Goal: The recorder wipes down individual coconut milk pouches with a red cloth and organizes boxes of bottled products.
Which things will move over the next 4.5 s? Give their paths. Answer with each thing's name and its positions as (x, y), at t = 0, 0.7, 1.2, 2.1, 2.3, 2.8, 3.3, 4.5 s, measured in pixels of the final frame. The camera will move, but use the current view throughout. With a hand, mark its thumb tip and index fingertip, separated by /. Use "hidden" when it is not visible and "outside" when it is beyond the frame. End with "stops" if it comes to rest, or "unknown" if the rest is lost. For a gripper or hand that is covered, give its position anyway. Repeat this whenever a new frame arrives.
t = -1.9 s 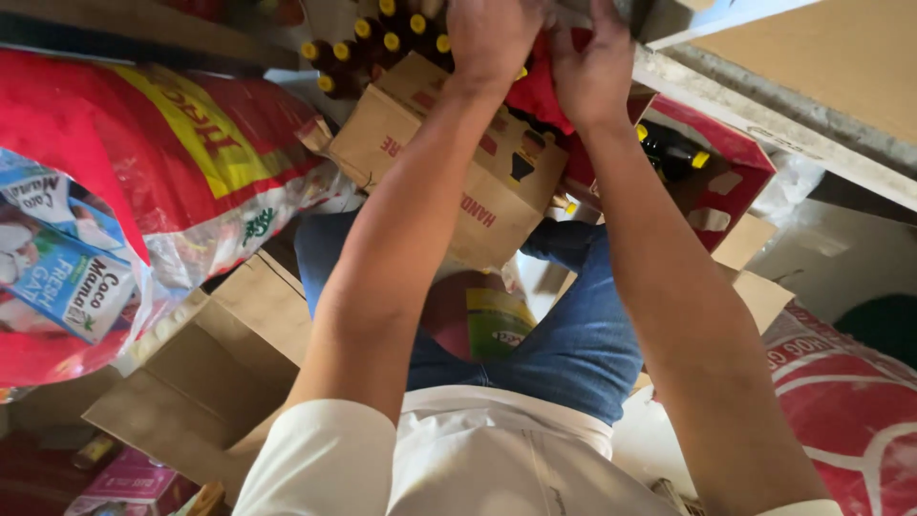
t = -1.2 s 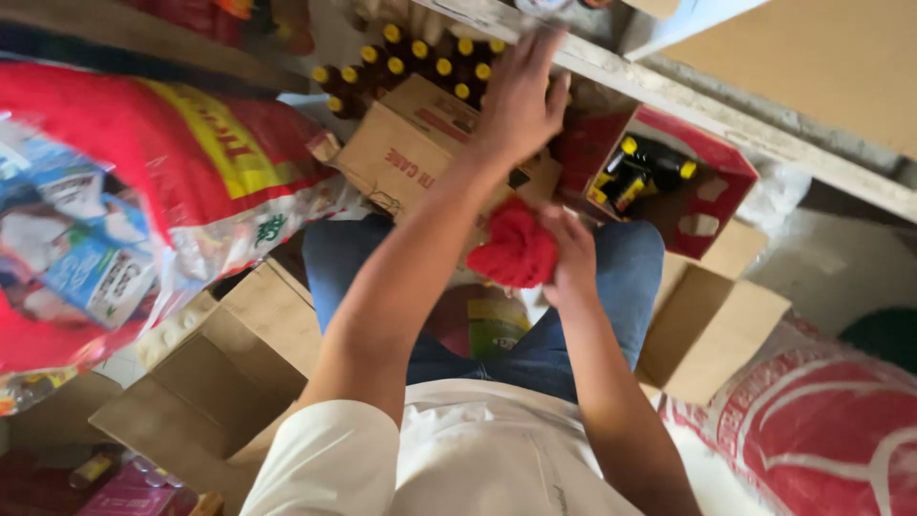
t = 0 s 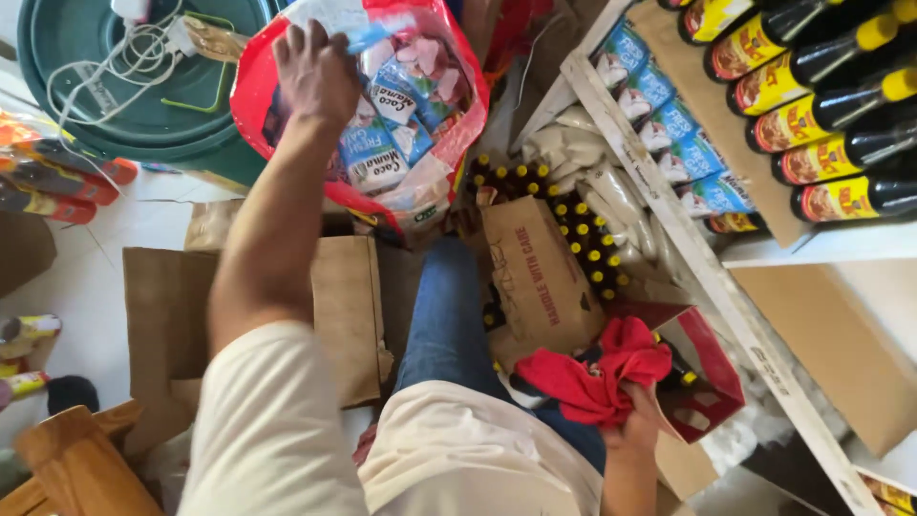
red cloth: (599, 373) (787, 406) (608, 332) (656, 343) (595, 371) (598, 372) (622, 354) (681, 401)
blue coconut milk pouch: (367, 37) (568, 256) (572, 377) (585, 380) (624, 330) (641, 335) (591, 357) (690, 345)
left hand: (353, 70)/(341, 46) (565, 301)/(567, 253) (567, 308)/(612, 311) (579, 313)/(626, 325) (568, 288)/(629, 292) (590, 300)/(634, 324) (569, 310)/(626, 326) (670, 395)/(692, 321)
right hand: (626, 384)/(636, 348) outside (600, 350)/(638, 319) (658, 346)/(682, 320) (575, 387)/(598, 367) (581, 384)/(601, 371) (590, 372)/(615, 359) (681, 373)/(669, 326)

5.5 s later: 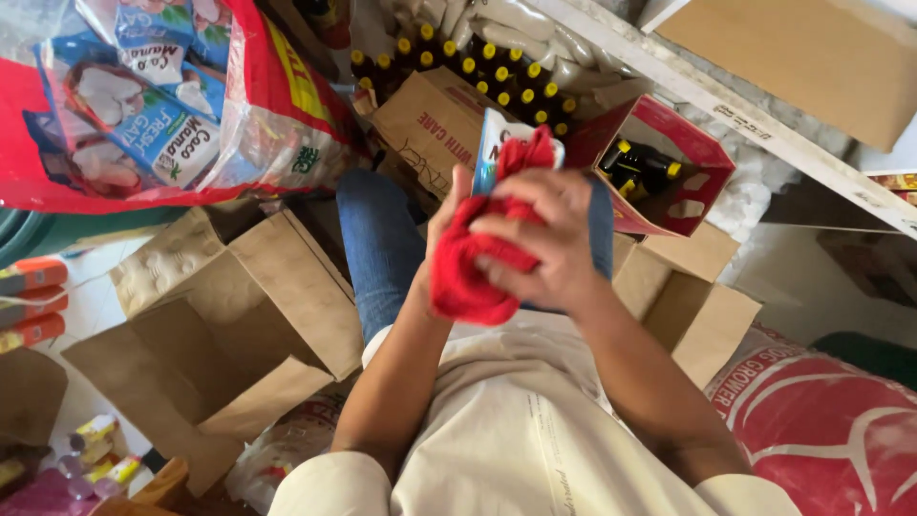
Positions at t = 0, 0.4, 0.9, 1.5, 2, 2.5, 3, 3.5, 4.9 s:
red cloth: (484, 251) (482, 225) (476, 204) (506, 245) (500, 252) (545, 232) (553, 199) (557, 195) (558, 218)
blue coconut milk pouch: (504, 161) (497, 160) (498, 272) (495, 182) (484, 190) (521, 88) outside outside outside
left hand: (446, 170)/(517, 177) (450, 194)/(495, 190) (475, 192)/(489, 163) (458, 164)/(514, 171) (473, 197)/(489, 191) (522, 118)/(516, 96) (618, 10)/outside outside (553, 88)/(551, 56)
right hand: (477, 265)/(482, 226) (481, 241)/(489, 198) (486, 193)/(498, 155) (511, 277)/(505, 229) (513, 282)/(502, 245) (549, 237)/(558, 219) (557, 195)/(561, 191) (560, 192)/(562, 190) (565, 213)/(567, 217)

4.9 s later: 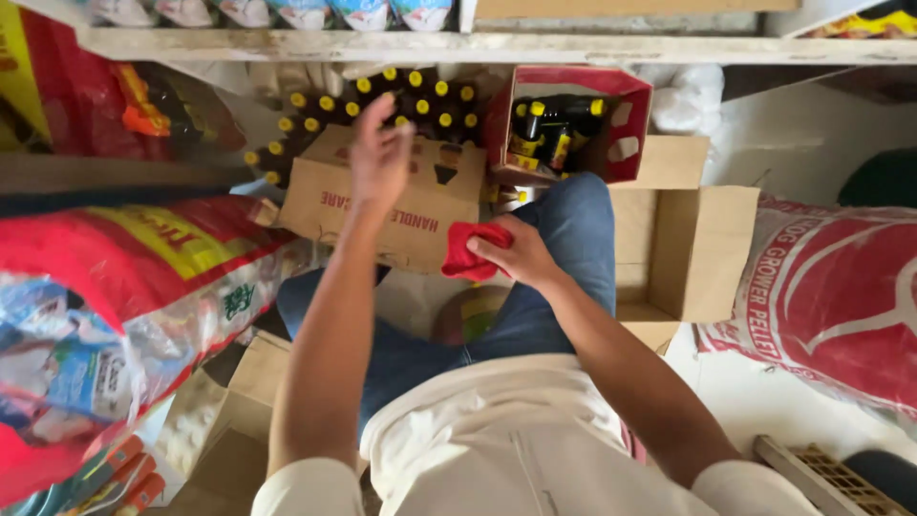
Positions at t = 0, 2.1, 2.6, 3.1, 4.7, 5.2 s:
red cloth: (473, 249) (598, 239) (587, 242) (529, 240) hidden hidden
brown cardboard box of yellow-capped bottles: (387, 201) (387, 201) (387, 201) (387, 201) (387, 201) (381, 158)
left hand: (406, 128)/(387, 99) (372, 403)/(368, 399) (364, 363)/(376, 369) (274, 304)/(282, 307) (441, 180)/(433, 169) (443, 209)/(445, 218)
right hand: (473, 245)/(482, 240) (575, 205)/(579, 201) (576, 207)/(576, 201) (518, 213)/(515, 208) unknown

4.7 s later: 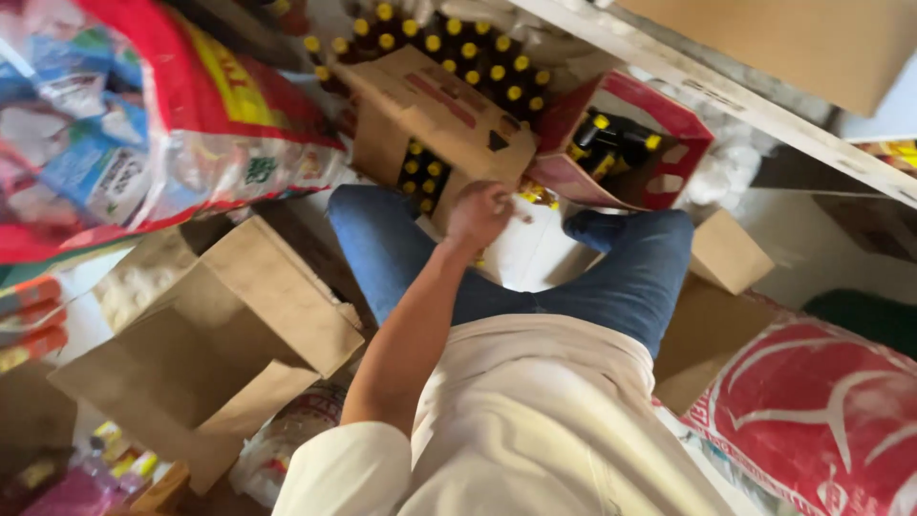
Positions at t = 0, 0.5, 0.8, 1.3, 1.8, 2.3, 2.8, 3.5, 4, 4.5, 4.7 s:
red cloth: hidden hidden hidden (782, 454) (713, 424) (716, 312) (673, 266) (573, 236) (463, 237) (448, 249) (440, 245)
brown cardboard box of yellow-capped bottles: (437, 129) (458, 156) (457, 163) (483, 160) (454, 174) (453, 140) (427, 136) (405, 136) (379, 136) (376, 150) (369, 143)
flat printed cardboard piece: hidden hidden hidden (826, 387) (775, 368) (733, 294) stops
left hand: (510, 204)/(507, 191) (490, 226)/(487, 234) (495, 235)/(490, 237) (502, 226)/(499, 226) (489, 241)/(488, 232) (563, 169)/(559, 142) (374, 167)/(366, 154) (375, 118)/(382, 117) (349, 127)/(327, 102) (336, 150)/(319, 123) (325, 147)/(322, 135)

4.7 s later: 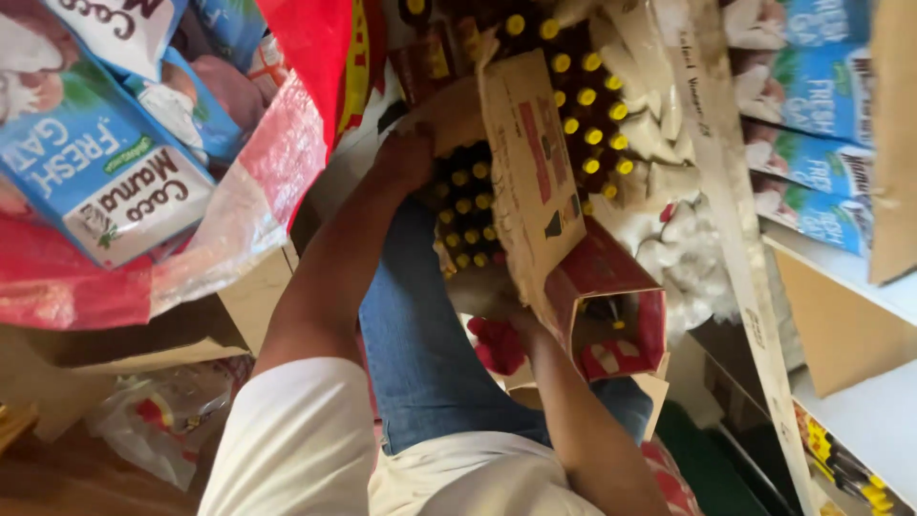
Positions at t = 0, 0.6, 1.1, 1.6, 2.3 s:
red cloth: (496, 344) (615, 377) outside outside outside
brown cardboard box of yellow-capped bottles: (494, 201) (502, 239) (728, 504) outside outside
left hand: (430, 158)/(432, 133) (412, 166)/(420, 152) (537, 447)/(465, 440) outside (866, 510)/(838, 485)
right hand: (495, 303)/(476, 323) (611, 323)/(607, 297) outside outside outside

